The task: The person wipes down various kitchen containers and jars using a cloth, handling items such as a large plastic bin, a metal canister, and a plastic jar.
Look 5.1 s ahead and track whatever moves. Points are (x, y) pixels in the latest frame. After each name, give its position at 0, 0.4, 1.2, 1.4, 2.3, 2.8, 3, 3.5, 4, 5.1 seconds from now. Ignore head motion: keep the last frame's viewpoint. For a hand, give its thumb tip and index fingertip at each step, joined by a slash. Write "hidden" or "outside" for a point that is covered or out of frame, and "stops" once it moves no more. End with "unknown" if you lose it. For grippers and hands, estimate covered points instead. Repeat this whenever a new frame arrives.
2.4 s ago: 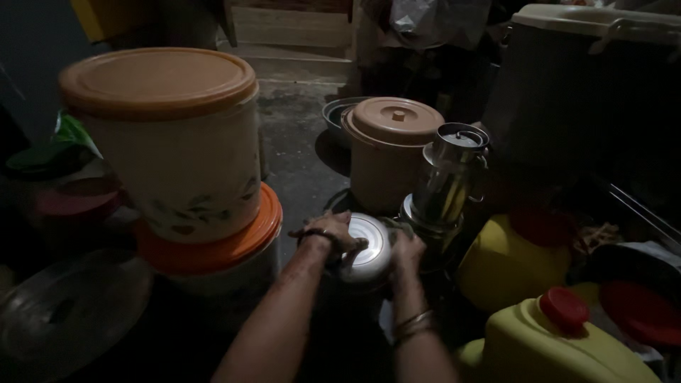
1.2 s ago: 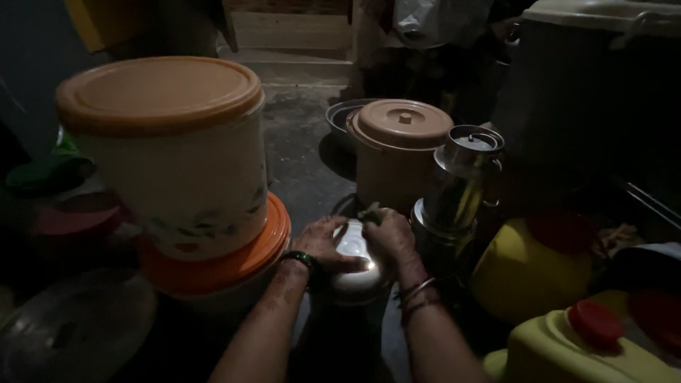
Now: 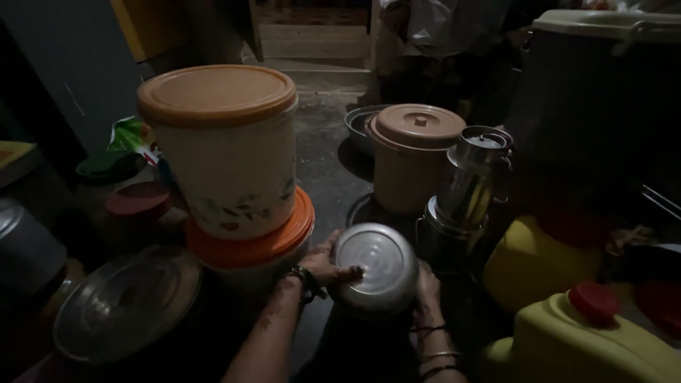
steel canister with domed lid: (375, 272) (376, 271) (374, 265) (382, 270) (386, 270) (393, 279) (384, 273) (393, 280) (390, 285) (377, 266)
olive green cloth: hidden (424, 251) (370, 237) (355, 256) (364, 248) (360, 252) (383, 248) (360, 254) (352, 255) (420, 250)
left hand: (360, 273)/(335, 233) (353, 270)/(346, 233) (367, 264)/(317, 241) (346, 268)/(315, 257) (360, 270)/(356, 246) (364, 276)/(338, 250) (363, 275)/(335, 253) (359, 279)/(331, 252) (361, 290)/(328, 267) (354, 280)/(321, 252)
right hand: (418, 261)/(410, 258) (426, 248)/(440, 258) (374, 257)/(384, 237) (344, 278)/(346, 260) (363, 266)/(360, 251) (373, 270)/(365, 251) (389, 258)/(394, 246) (360, 275)/(355, 258) (356, 283)/(351, 266) (412, 267)/(420, 255)

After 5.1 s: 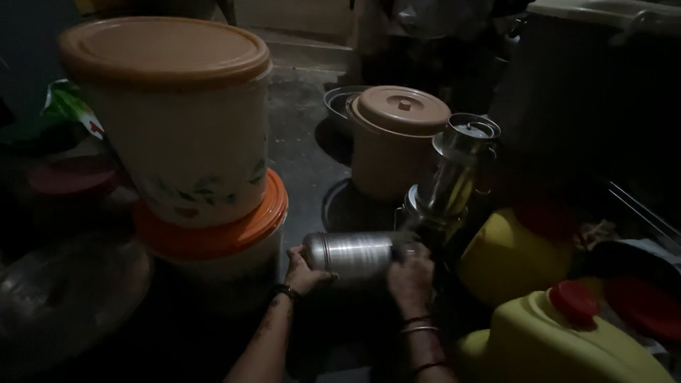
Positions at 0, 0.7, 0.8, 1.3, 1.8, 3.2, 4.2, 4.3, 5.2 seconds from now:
steel canister with domed lid: (360, 260) (357, 261) (356, 258) (359, 265) (361, 273) (359, 273) (347, 260) (345, 260) (352, 263)
olive green cloth: (405, 244) (342, 237) (393, 224) (398, 249) (409, 250) (431, 281) (382, 234) (375, 237) (392, 241)
left hand: (335, 274)/(300, 243) (333, 262)/(304, 237) (336, 261)/(305, 241) (337, 273)/(292, 255) (332, 258)/(320, 269) (332, 290)/(311, 256) (324, 283)/(301, 247) (322, 282)/(300, 248) (377, 307)/(387, 240)
right hand: (397, 262)/(405, 249) (360, 249)/(355, 235) (378, 237)/(374, 222) (361, 257)/(360, 244) (397, 255)/(404, 247) (385, 257)/(384, 250) (373, 243)/(383, 235) (369, 245)/(367, 235) (396, 262)/(384, 263)

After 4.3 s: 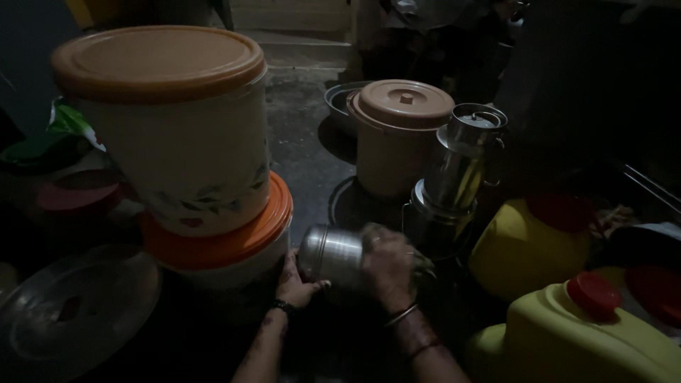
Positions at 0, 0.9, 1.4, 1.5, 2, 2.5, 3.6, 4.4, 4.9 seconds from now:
steel canister with domed lid: (349, 261) (361, 260) (357, 257) (357, 258) (349, 255) (350, 256) (352, 261) (360, 244) (357, 253)
olive green cloth: (378, 236) (397, 239) (405, 240) (402, 240) (390, 237) (400, 253) (395, 238) (404, 292) (394, 200)
left hand: (327, 284)/(303, 250) (382, 308)/(391, 238) (379, 303)/(387, 237) (377, 303)/(387, 238) (378, 305)/(385, 239) (373, 294)/(387, 238) (338, 253)/(303, 222) (405, 246)/(399, 213) (374, 267)/(328, 211)
right hand: (372, 245)/(370, 234) (402, 260)/(390, 261) (407, 247)/(400, 241) (402, 252)/(392, 253) (402, 226)/(400, 224) (402, 260)/(409, 254) (393, 242)/(403, 236) (413, 283)/(400, 287) (385, 203)/(393, 186)

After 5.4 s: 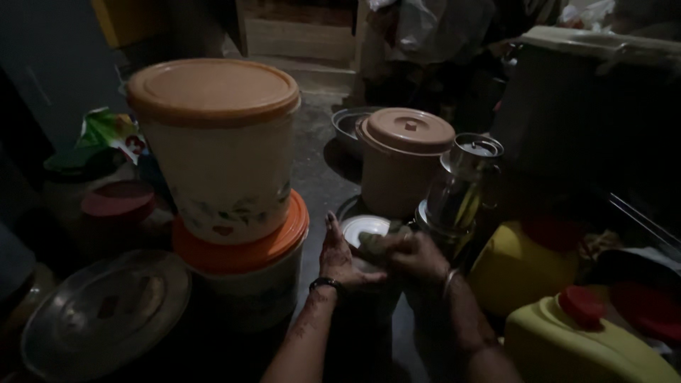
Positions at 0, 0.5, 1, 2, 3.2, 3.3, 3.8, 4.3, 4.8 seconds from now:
steel canister with domed lid: (368, 261) (366, 262) (364, 264) (418, 255) (389, 274) stops
olive green cloth: (379, 244) (373, 244) (402, 229) (462, 255) (281, 102) (285, 104) (294, 103) (340, 107) (286, 159)
white leaf-print bucket with tan lid: (223, 153) (223, 153) (223, 153) (223, 153) (192, 170) (194, 161) (223, 138) (275, 119) (271, 134)
white bucket with bright orange lid: (243, 272) (243, 272) (243, 272) (243, 272) (238, 287) (233, 279) (250, 261) (298, 227) (298, 238)
left hand: (383, 277)/(326, 213) (376, 276)/(350, 217) (375, 281)/(319, 218) (412, 254)/(378, 230) (295, 244)/(264, 237) (299, 243)/(269, 236) (315, 233)/(290, 220) (327, 203)/(309, 188) (243, 222)/(221, 209)
right hand: (387, 254)/(377, 244) (376, 269)/(361, 245) (345, 230)/(338, 218) (448, 258)/(475, 269) (255, 144)/(267, 77) (242, 150)/(232, 70) (263, 127)/(270, 96) (311, 117)/(322, 93) (237, 154)/(251, 148)

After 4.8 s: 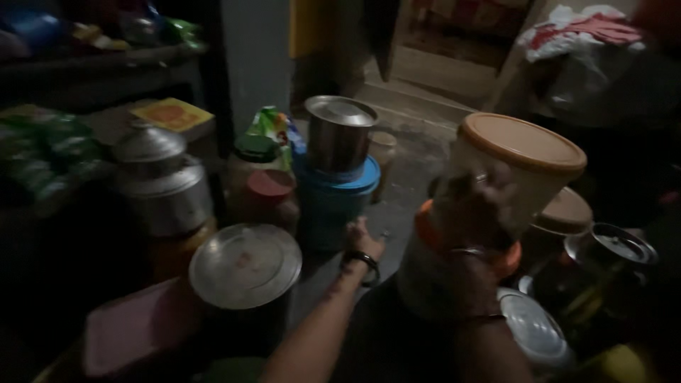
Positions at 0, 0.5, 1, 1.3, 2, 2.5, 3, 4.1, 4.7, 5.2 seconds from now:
olive green cloth: (468, 197) (242, 254) (268, 276) (316, 275) (355, 253) (386, 292) (378, 297) (393, 284) (399, 276) (379, 233)
wide metal container with flat lid: (246, 266) (240, 254) (262, 270) (306, 261) (381, 275) (369, 268) (373, 270) (374, 272) (371, 270) (369, 268)
left hand: (385, 234)/(369, 217) (230, 266)/(209, 242) (221, 279)/(205, 264) (262, 268)/(253, 257) (340, 252)/(340, 239) (335, 235)/(332, 236) (330, 235)/(333, 240) (361, 266)/(353, 245) (369, 277)/(322, 255) (362, 276)/(328, 248)
right hand: (427, 182)/(438, 179) (234, 271)/(238, 265) (281, 285)/(288, 275) (269, 277)/(262, 260) (361, 251)/(359, 233) (342, 279)/(336, 250) (362, 311)/(340, 275) (378, 299)/(383, 290) (382, 306)/(404, 283) (365, 229)/(366, 226)

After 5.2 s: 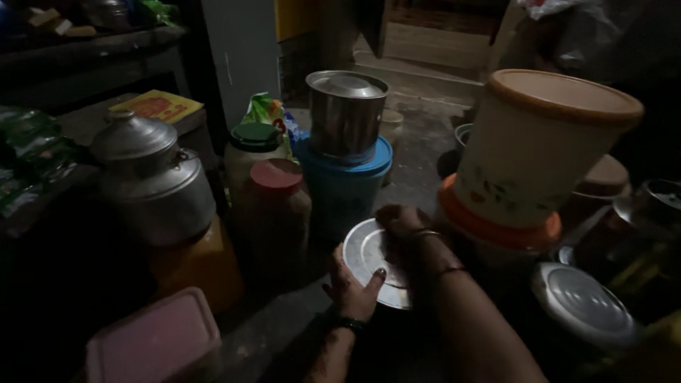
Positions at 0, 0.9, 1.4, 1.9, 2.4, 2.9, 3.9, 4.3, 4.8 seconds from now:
olive green cloth: (396, 223) (421, 259) (447, 246) (450, 279) (431, 319) (436, 321) (441, 245) (423, 239) (442, 254)
wide metal container with flat lid: (389, 264) (389, 266) (399, 266) (399, 267) (395, 270) (402, 270) (404, 263) (410, 265) (407, 272)
left hand: (383, 274)/(342, 245) (389, 230)/(370, 218) (406, 254)/(369, 227) (410, 263)/(363, 226) (387, 264)/(339, 238) (397, 273)/(361, 231) (391, 315)/(372, 233) (394, 315)/(366, 224) (398, 249)/(361, 231)
right hand: (380, 221)/(380, 217) (418, 287)/(402, 266) (444, 243)/(447, 225) (448, 273)/(459, 263) (426, 298)/(436, 291) (415, 317)/(430, 320) (421, 256)/(433, 249) (398, 255)/(397, 242) (425, 244)/(430, 251)

